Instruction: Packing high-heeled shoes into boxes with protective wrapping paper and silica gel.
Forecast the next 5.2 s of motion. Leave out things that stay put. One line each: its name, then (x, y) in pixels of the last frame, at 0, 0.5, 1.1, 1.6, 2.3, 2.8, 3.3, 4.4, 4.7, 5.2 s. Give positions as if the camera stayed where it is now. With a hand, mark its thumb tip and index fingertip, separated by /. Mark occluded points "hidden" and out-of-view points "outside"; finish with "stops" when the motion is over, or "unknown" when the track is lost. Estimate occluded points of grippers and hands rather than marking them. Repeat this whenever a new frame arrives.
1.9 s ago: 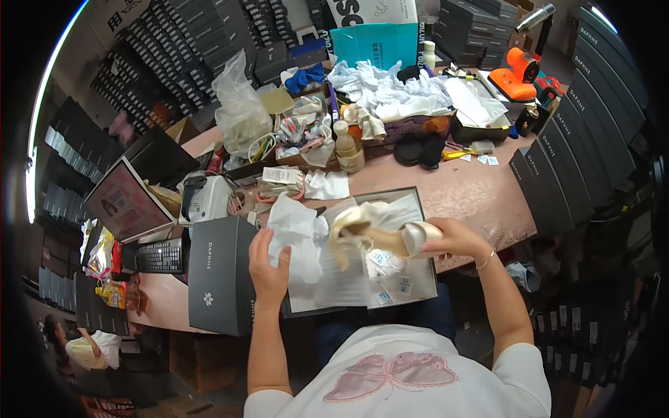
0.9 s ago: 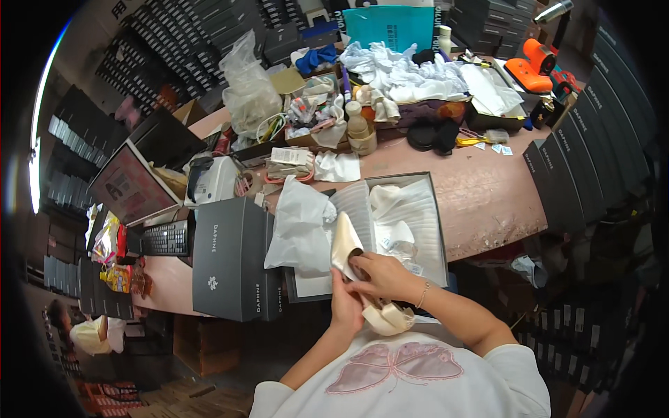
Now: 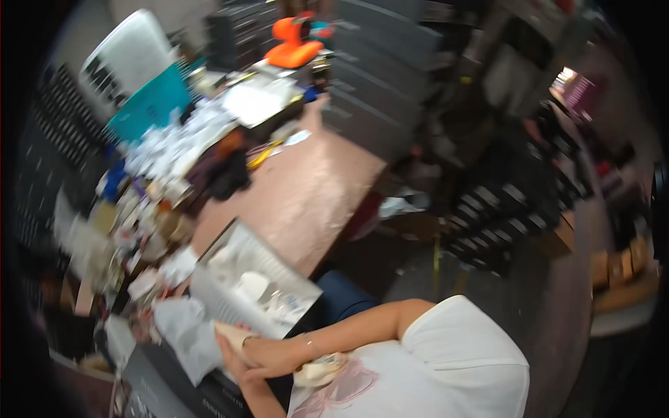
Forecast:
cream satin high-heeled shoe: (274, 353) (273, 355) (262, 367) (264, 360) (261, 358) (249, 364) (245, 368) (242, 352) (259, 354) (200, 351)
white toe-shaping insert: (252, 285) (252, 285) (252, 285) (254, 342) (246, 345) (229, 357) (232, 360) (224, 337) (232, 338) hidden
crumpled white paper wad: (198, 307) (198, 307) (198, 307) (198, 307) (198, 307) (198, 307) (196, 307) (216, 350) (227, 345) hidden
left hand: (214, 335)/(223, 321) (217, 331)/(225, 318) (216, 357)/(220, 338) (237, 368)/(249, 344) (241, 356)/(256, 338) (238, 366)/(248, 344) (232, 367)/(246, 350) (226, 349)/(239, 333) (245, 352)/(259, 336) (234, 332)/(212, 319)
right hand: (245, 378)/(252, 356) (236, 361)/(232, 341) (271, 373)/(270, 367) (275, 329)/(260, 328) (271, 313)/(261, 307) (238, 353)/(221, 350) (207, 301)/(202, 296) (237, 340)/(222, 330) (238, 347)/(210, 317) (274, 267)/(267, 251)

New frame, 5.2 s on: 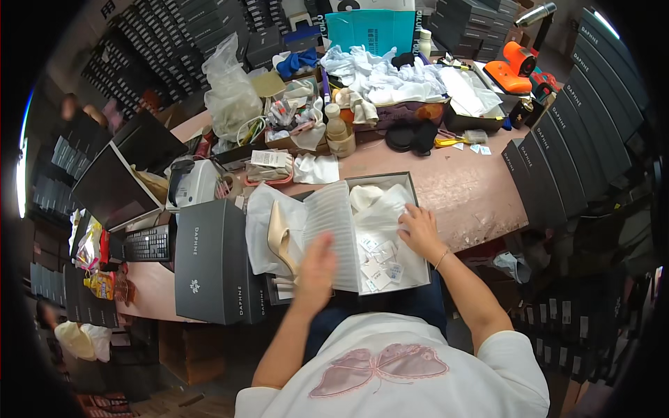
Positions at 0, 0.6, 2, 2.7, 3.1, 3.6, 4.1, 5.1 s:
cream satin high-heeled shoe: hidden hidden (427, 221) (393, 229) (380, 227) (343, 224) (398, 175) (363, 277)
white protective shoe bag: (371, 203) (371, 203) (371, 203) (379, 219) (368, 221) (318, 208) (321, 190) (352, 223)
open gray shoebox with white lining: (384, 234) (385, 233) (411, 235) (370, 237) (376, 233) stops
ribbed white foam wrapping sheet: (332, 228) (332, 228) (345, 200) (317, 214) stops
left hand: (335, 258)/(323, 234) (398, 262)/(383, 240) (364, 239)/(363, 225) (358, 270)/(351, 253) (354, 225)/(372, 219) (297, 233)/(311, 215) (281, 197)/(302, 186) (355, 277)/(363, 266)
right hand: (398, 233)/(403, 217) (438, 214)/(432, 211) (452, 204)/(427, 209) (378, 211)/(371, 192) (373, 195)/(374, 191) (368, 270)/(365, 244) (430, 235)/(430, 214) (357, 254)/(350, 244)

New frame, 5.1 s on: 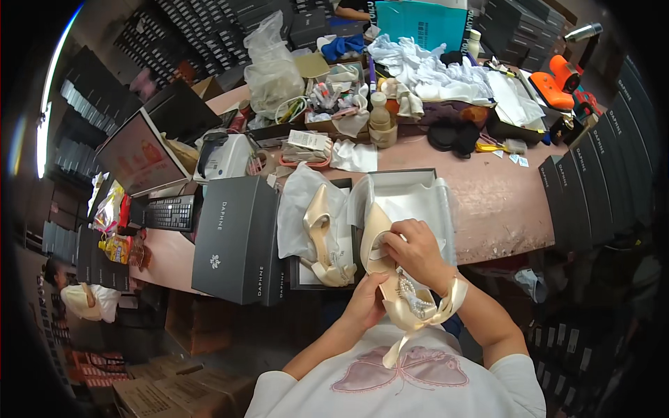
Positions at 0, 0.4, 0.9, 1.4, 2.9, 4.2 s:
cream satin high-heeled shoe: (392, 274) (375, 278) (388, 279) (369, 260) (338, 305) (337, 295)
white toe-shaping insert: (380, 245) (380, 248) (385, 210) (385, 210) hidden (298, 264)
crumpled white paper wad: hidden (409, 255) (420, 219) stops
ribbed white foam wrapping sheet: (361, 203) (361, 203) (361, 203) (361, 203) (368, 226) (359, 209)
left hand: (384, 272)/(393, 263) (367, 274)/(379, 268) (368, 269)/(384, 262) (331, 257)/(361, 246) (300, 268)/(336, 255) (319, 293)/(319, 277)
right hand: (391, 250)/(386, 238) (400, 257)/(406, 249) (380, 262)/(379, 255) (361, 256)/(363, 242) (364, 224)/(353, 214) (327, 292)/(324, 279)

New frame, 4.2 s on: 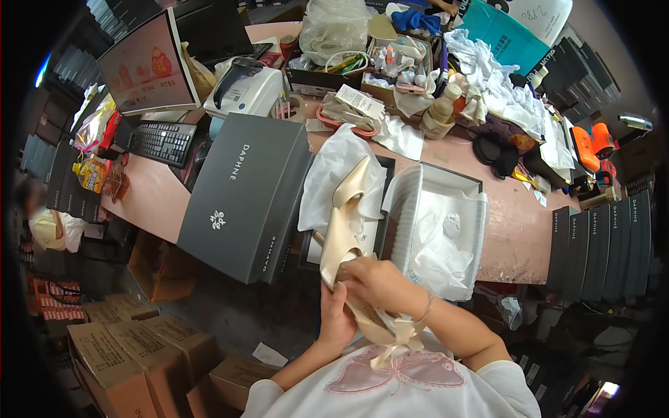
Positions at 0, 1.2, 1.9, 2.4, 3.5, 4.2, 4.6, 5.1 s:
cream satin high-heeled shoe: (348, 195) (348, 195) (348, 195) (348, 195) (362, 212) (405, 244) (413, 243) (402, 261)
cream satin high-heeled shoe: (356, 287) (381, 272) (387, 286) (398, 285) (444, 245) (445, 269) (468, 256) (438, 267)
white toe-shaping insert: (350, 259) (406, 252) (404, 261) (428, 263) hidden hidden hidden hidden
crumpled white paper wad: (452, 225) (449, 218) (390, 279) (408, 262) (453, 223) (460, 236) hidden hidden
left hand: (342, 285)/(338, 263) (367, 255)/(388, 261) (368, 266)/(387, 261) (394, 271)/(405, 268) (361, 222)/(381, 217) (399, 250)/(419, 244) (416, 276)/(426, 256) (406, 280)/(414, 273)
right hand: (350, 284)/(349, 268) (443, 231)/(443, 211) (397, 277)/(398, 267) (415, 260)/(422, 245) (440, 258)/(430, 242) (434, 290)/(426, 280) (476, 257)/(453, 239) (444, 265)/(426, 256)

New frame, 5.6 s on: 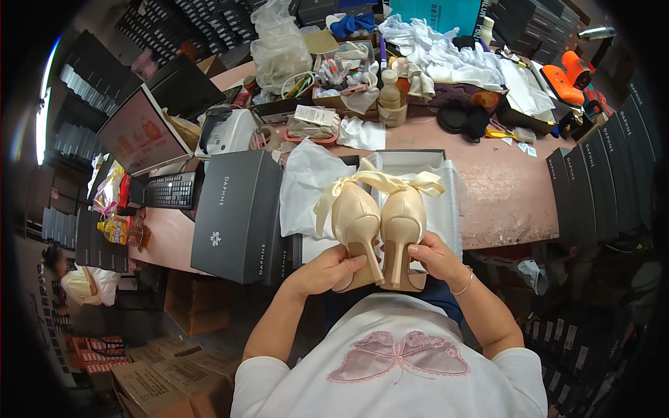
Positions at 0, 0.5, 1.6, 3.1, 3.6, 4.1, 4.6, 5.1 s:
cream satin high-heeled shoe: (355, 232) (355, 228) (315, 180) stops
cream satin high-heeled shoe: (403, 232) (408, 231) (443, 249) (482, 223) (402, 258) (433, 222) (413, 202) (415, 203)
white protective shoe bag: (420, 225) (420, 225) (420, 225) (420, 225) (346, 205) (361, 193) (402, 197) (412, 179)
left hand: (364, 259)/(371, 253) (357, 262)/(362, 260) (390, 222)/(393, 191) (301, 251)/(290, 223) (345, 209)/(346, 191) (380, 207)/(385, 188) (422, 257)/(439, 242) (444, 273)/(461, 258)
right hand: (406, 247)/(392, 241) (408, 257)/(397, 252) (486, 280)/(450, 256) (524, 246)/(497, 230) (454, 255)/(423, 239) (487, 225)/(453, 220) (448, 215)/(424, 198) (429, 218)/(408, 202)

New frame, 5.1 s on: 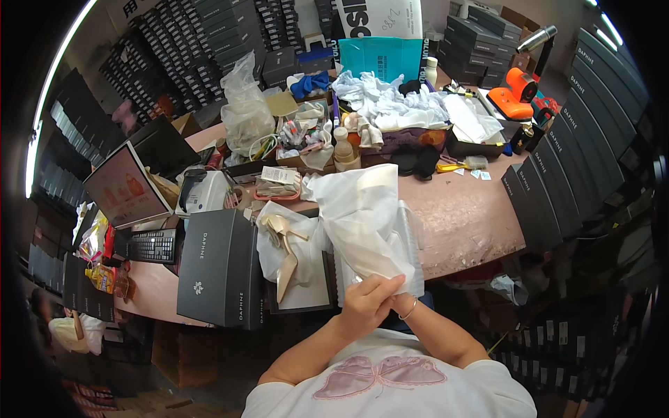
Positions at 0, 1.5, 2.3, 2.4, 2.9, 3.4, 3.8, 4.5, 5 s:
cream satin high-heeled shoe: (284, 253) (284, 253) (276, 236) (270, 244) (344, 308) (356, 280) (352, 256) (353, 249) (392, 245)
cream satin high-heeled shoe: (368, 242) (356, 252) (351, 247) (351, 247) (351, 247) (351, 247) (351, 247) hidden hidden
white protective shoe bag: (287, 245) (287, 245) (287, 245) (287, 245) (287, 245) (291, 244) (287, 219) (344, 233) (383, 250)
white protective shoe bag: (361, 222) (369, 251) (359, 256) (359, 256) (359, 256) (359, 256) (359, 256) hidden hidden
paper product tag: hidden (341, 200) (370, 224) (370, 224) (370, 224) (370, 224) (370, 224) hidden hidden
left hand: (401, 299)/(411, 283) (344, 215)/(345, 205) (308, 262)/(296, 246) (305, 263)/(292, 246) (335, 349)/(355, 328) (287, 213)/(280, 209) (296, 236)/(299, 227) (350, 305)/(364, 288) (399, 329)/(420, 316)
right hand: (381, 254)/(364, 243) (367, 254)/(369, 243) (367, 260)/(367, 239) (375, 256)/(374, 237) (416, 272)/(380, 261) (417, 298)/(391, 285) (426, 253)/(388, 250) (377, 283)/(363, 266) (387, 280)/(382, 256)

